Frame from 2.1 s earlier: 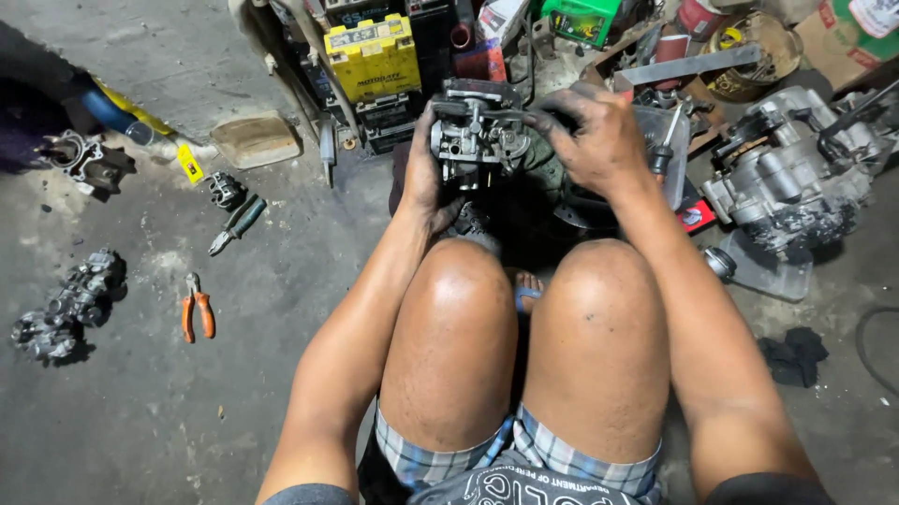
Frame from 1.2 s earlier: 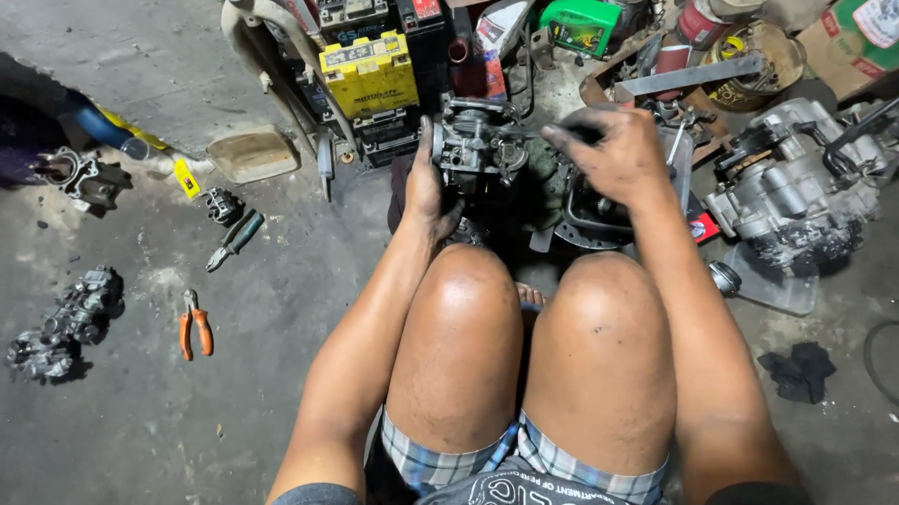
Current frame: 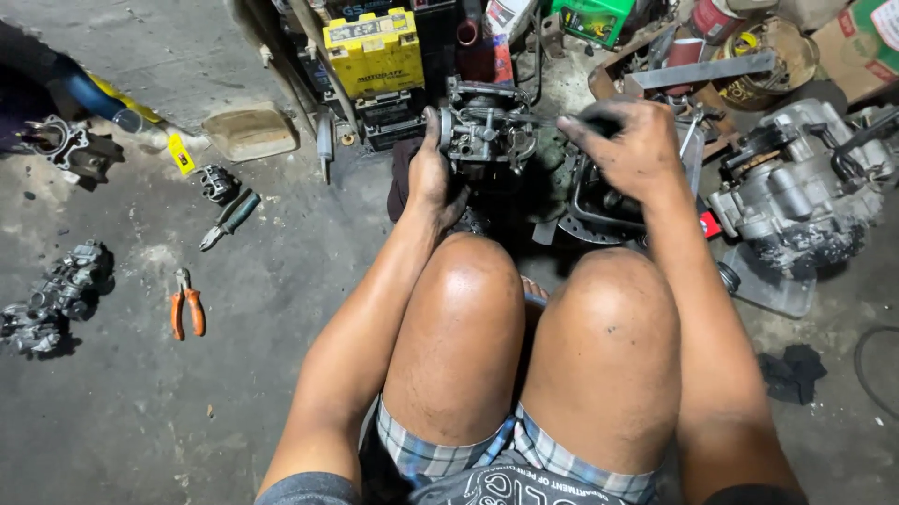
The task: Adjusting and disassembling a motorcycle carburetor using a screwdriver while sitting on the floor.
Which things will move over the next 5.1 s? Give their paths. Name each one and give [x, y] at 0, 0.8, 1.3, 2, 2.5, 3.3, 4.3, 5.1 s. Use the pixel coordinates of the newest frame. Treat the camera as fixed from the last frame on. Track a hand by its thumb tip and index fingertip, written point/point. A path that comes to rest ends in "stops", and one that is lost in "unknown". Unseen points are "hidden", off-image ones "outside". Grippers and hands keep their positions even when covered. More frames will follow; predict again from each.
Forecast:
metal carburetor body: [486, 130] [461, 122] [463, 124] [471, 122] [470, 123] [472, 123] [484, 126] [484, 116]
green-handled toothbrush: [551, 122] [548, 157] [585, 112] [557, 129] [555, 126] [558, 127] [537, 128] [578, 113]
left hand: [423, 114]/[465, 121] [428, 112]/[450, 104] [421, 116]/[432, 96] [436, 117]/[443, 102] [434, 120]/[442, 102] [435, 119]/[443, 103] [453, 116]/[452, 110] [466, 117]/[451, 103]
right hand: [565, 125]/[585, 116] [569, 163]/[575, 144] [604, 114]/[617, 116] [576, 133]/[602, 122] [573, 132]/[603, 125] [569, 131]/[601, 118] [557, 133]/[569, 134] [591, 122]/[607, 115]

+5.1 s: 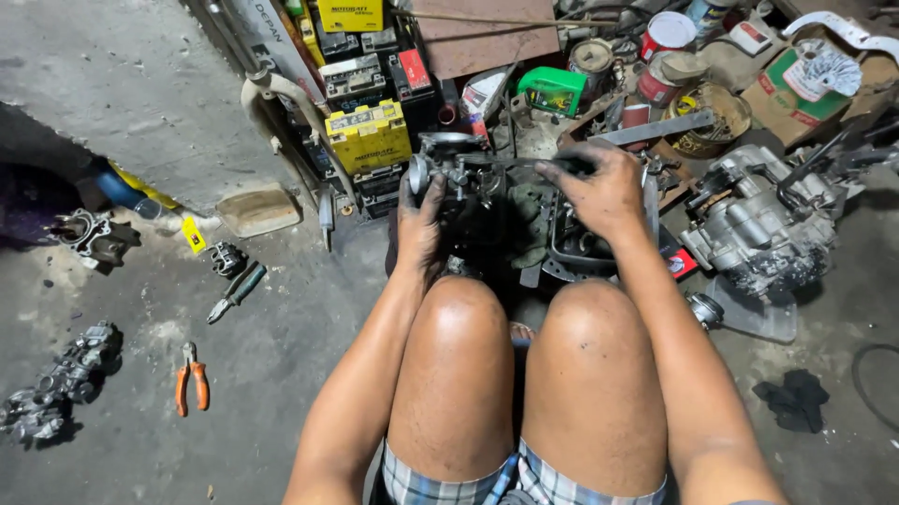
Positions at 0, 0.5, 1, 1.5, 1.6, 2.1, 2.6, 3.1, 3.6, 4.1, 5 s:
metal carburetor body: [455, 174] [433, 168] [431, 171] [430, 172] [430, 172] [423, 174] [433, 178] [429, 175] [431, 179] [431, 176] [422, 184]
green-handled toothbrush: [534, 164] [548, 149] [529, 202] [518, 155] [521, 152] [532, 152] [541, 147] [536, 147] [530, 147] [528, 155] [514, 178]
left hand: [440, 176]/[426, 166] [406, 170]/[406, 164] [386, 179]/[406, 176] [393, 179]/[417, 173] [393, 181]/[409, 171] [386, 173]/[425, 174] [402, 178]/[433, 171] [389, 172]/[424, 166] [393, 172]/[419, 169] [400, 170]/[416, 170] [384, 177]/[412, 166]
right hand: [545, 170]/[558, 163] [571, 159]/[583, 154] [541, 212]/[540, 199] [533, 155]/[545, 147] [534, 157]/[549, 150] [546, 161]/[556, 159] [543, 153]/[551, 156] [550, 157]/[558, 158] [545, 154]/[552, 155] [545, 160]/[554, 165] [529, 182]/[539, 186]

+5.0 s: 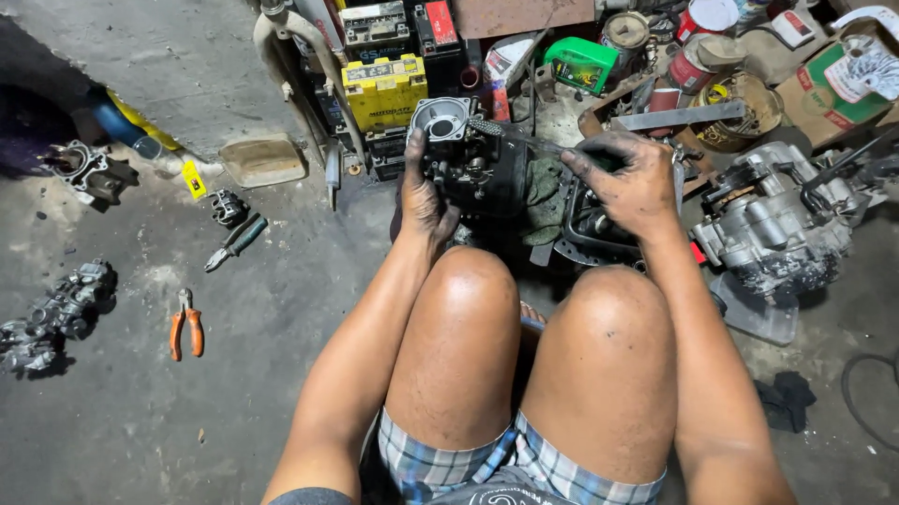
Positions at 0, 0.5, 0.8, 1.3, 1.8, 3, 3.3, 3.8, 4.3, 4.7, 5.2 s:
green-handled toothbrush: [552, 147] [542, 176] [547, 175] [548, 150] [551, 158] [556, 170] [552, 187] [545, 136] [552, 126] [550, 140] [544, 152]
left hand: [414, 132]/[443, 124] [404, 133]/[433, 128] [393, 127]/[430, 128] [413, 131]/[444, 133] [409, 129]/[439, 131] [407, 132]/[442, 130] [409, 125]/[450, 127] [416, 122]/[463, 131] [406, 129]/[454, 123] [407, 126]/[452, 125] [416, 130]/[452, 120]
right hand: [569, 153]/[578, 158] [563, 180]/[565, 173] [570, 183]/[576, 175] [566, 156]/[582, 156] [564, 158]/[582, 162] [585, 178]/[591, 172] [568, 196]/[573, 186] [563, 138]/[581, 144] [570, 132]/[587, 135] [566, 140]/[585, 147] [561, 152]/[587, 152]

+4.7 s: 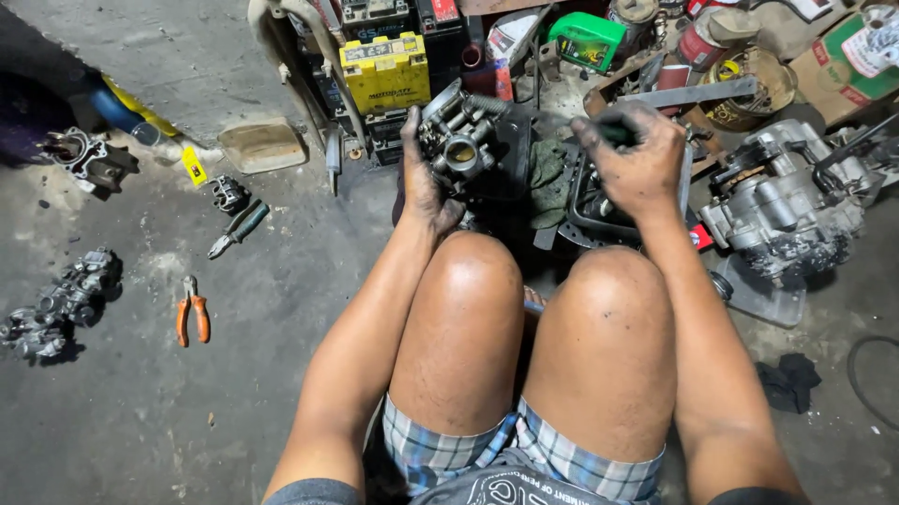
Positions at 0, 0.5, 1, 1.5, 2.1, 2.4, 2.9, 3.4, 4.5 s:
metal carburetor body: [455, 136] [458, 129] [467, 128] [467, 122] [459, 121] [454, 118] [453, 117] [456, 117] [467, 121]
green-handled toothbrush: [556, 121] [550, 133] [537, 132] [537, 129] [542, 181] [603, 113] [561, 128] [563, 118] [548, 157]
left hand: [409, 106]/[456, 105] [419, 110]/[456, 100] [426, 112]/[457, 107] [430, 98]/[462, 107] [418, 113]/[450, 94] [425, 113]/[448, 100] [429, 112]/[449, 101] [425, 109]/[452, 95] [401, 99]/[461, 99]
right hand: [573, 121]/[592, 128] [568, 133]/[595, 133] [553, 134]/[575, 125] [566, 125]/[582, 131] [562, 180]/[573, 161] [620, 112]/[640, 128] [580, 131]/[603, 135] [579, 120]/[603, 124] [569, 160]/[577, 156]

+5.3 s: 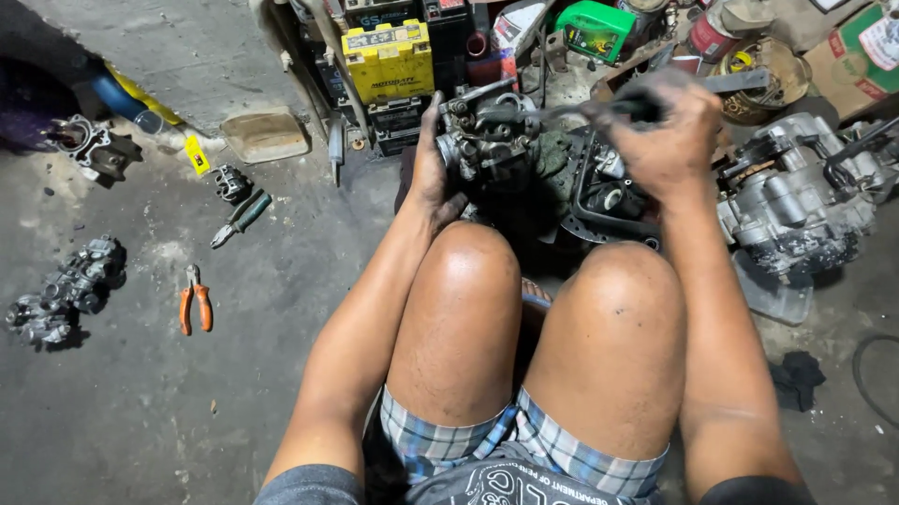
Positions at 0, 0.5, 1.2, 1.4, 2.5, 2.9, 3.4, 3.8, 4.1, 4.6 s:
metal carburetor body: [487, 137] [489, 139] [483, 137] [475, 134] [486, 126] [471, 110] [465, 111] [475, 115] [476, 115] [469, 107]
green-handled toothbrush: [569, 111] [568, 100] [564, 95] [585, 96] [567, 137] [557, 162] [595, 106] [603, 110] [609, 90] [583, 124]
left hand: [436, 100]/[487, 101] [439, 106]/[464, 89] [436, 102]/[470, 99] [429, 107]/[455, 95] [421, 85]/[474, 107] [413, 82]/[468, 97] [414, 99]/[457, 97] [409, 94]/[460, 105] [410, 107]/[454, 91] [404, 87]/[456, 100]
right hand: [583, 99]/[614, 102] [584, 94]/[611, 96] [581, 97]/[603, 100] [585, 95]/[607, 99] [592, 141]/[597, 134] [582, 167]/[579, 156] [611, 114]/[628, 120] [615, 105]/[643, 115] [631, 96]/[655, 110] [597, 129]/[610, 132]

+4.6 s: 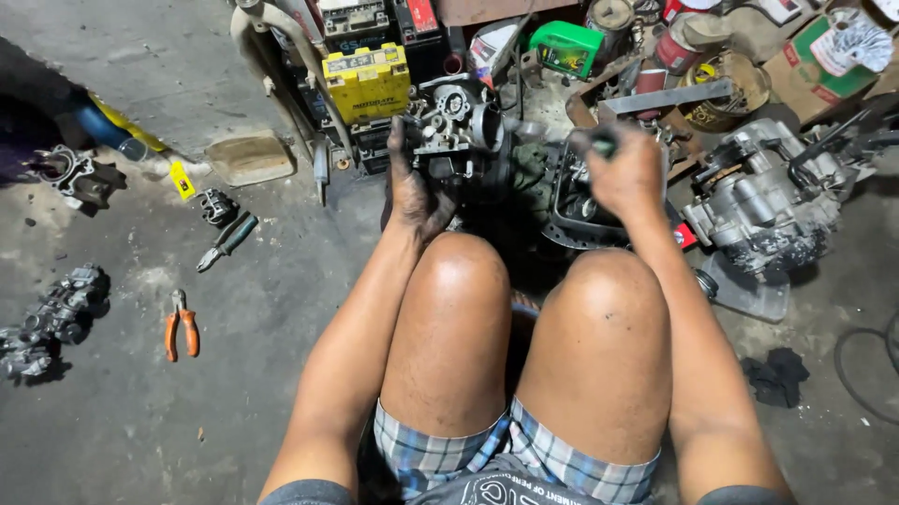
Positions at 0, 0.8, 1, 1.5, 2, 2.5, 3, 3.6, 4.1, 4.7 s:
metal carburetor body: [452, 125] [464, 120] [467, 121] [469, 122] [447, 115] [442, 111] [438, 108] [444, 117] [439, 119] [456, 123]
green-handled toothbrush: [562, 137] [554, 118] [569, 106] [577, 108] [575, 124] [567, 120] [541, 168] [569, 134] [545, 139] [534, 139]
left hand: [389, 108]/[440, 118] [428, 130]/[441, 138] [436, 132]/[451, 128] [440, 140]/[446, 125] [418, 132]/[420, 139] [421, 126]/[420, 133] [425, 126]/[412, 117] [423, 128]/[425, 134] [417, 119]/[418, 130] [445, 127]/[436, 135]
right hand: [576, 142]/[588, 144] [572, 119]/[594, 117] [590, 108]/[610, 122] [596, 110]/[615, 129] [598, 124]/[621, 141] [585, 120]/[606, 132] [556, 174]/[559, 166] [581, 125]/[609, 134] [563, 145]/[588, 146] [553, 143]/[575, 142]

